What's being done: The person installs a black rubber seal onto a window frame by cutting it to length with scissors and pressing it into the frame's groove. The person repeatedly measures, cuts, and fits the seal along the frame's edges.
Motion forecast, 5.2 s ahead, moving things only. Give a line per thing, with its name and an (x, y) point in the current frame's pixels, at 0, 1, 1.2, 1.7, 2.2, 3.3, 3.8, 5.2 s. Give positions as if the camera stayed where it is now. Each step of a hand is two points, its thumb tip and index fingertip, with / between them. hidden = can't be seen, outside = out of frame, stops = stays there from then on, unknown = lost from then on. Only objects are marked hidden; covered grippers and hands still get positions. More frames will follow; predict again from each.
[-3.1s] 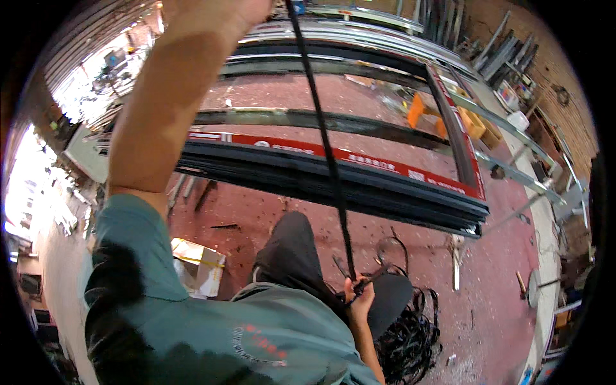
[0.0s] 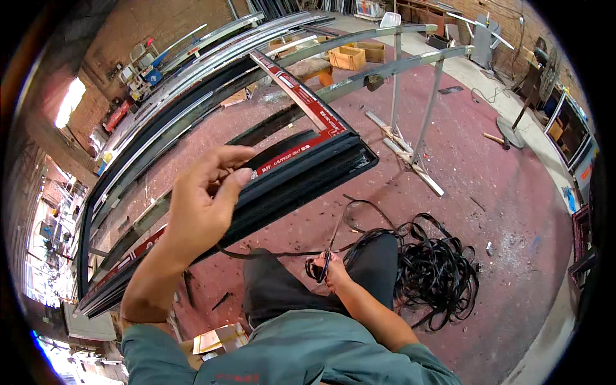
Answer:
black rubber seal strip: (231, 253) (270, 251) (274, 256) (269, 253) (272, 253) (289, 235) (281, 242) (288, 233)
left hand: (245, 175)/(247, 158) (311, 160)/(279, 167) (311, 157)/(282, 164) (320, 155)/(279, 157) (321, 152)/(291, 156) (295, 121)/(301, 128) (321, 146)/(314, 142) (333, 148)/(308, 144)

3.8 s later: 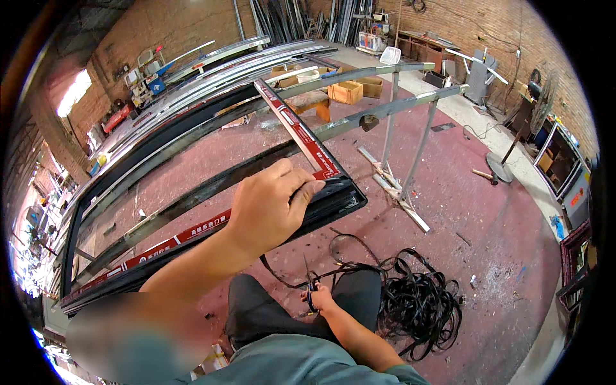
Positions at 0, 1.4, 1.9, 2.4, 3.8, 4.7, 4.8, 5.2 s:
black rubber seal strip: (269, 269) (276, 262) (279, 265) (276, 260) (288, 248) (259, 255) (257, 258) (256, 260)
dark-handled scissors: (311, 286) (317, 285) (315, 289) (316, 289) (316, 272) (279, 275) stops
left hand: (317, 186)/(311, 182) (328, 188)/(305, 182) (327, 182)/(308, 171) (347, 188)/(315, 176) (331, 188)/(316, 175) (315, 193)/(293, 190) (314, 193)/(292, 191) (301, 198)/(279, 195)
right hand: (305, 291)/(307, 287) (311, 288)/(312, 285) (309, 289)/(311, 288) (308, 289)/(311, 286) (285, 269)/(294, 274) (258, 271)/(271, 272) stops

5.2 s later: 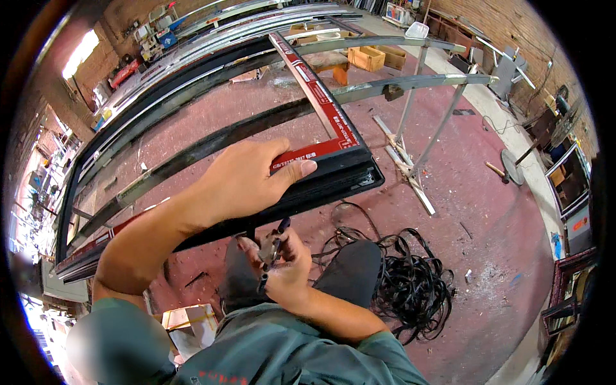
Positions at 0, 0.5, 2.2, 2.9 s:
black rubber seal strip: (250, 234) (273, 239) (210, 252) (203, 247)
dark-handled scissors: (270, 249) (322, 288) (252, 266) (243, 264)
left hand: (307, 169)/(282, 162) (315, 165)/(292, 154) (264, 181)/(240, 172) (254, 191)/(235, 172)
right hand: (252, 244)/(266, 250) (294, 276)/(308, 283) (221, 265)/(227, 266) (211, 261)/(220, 261)

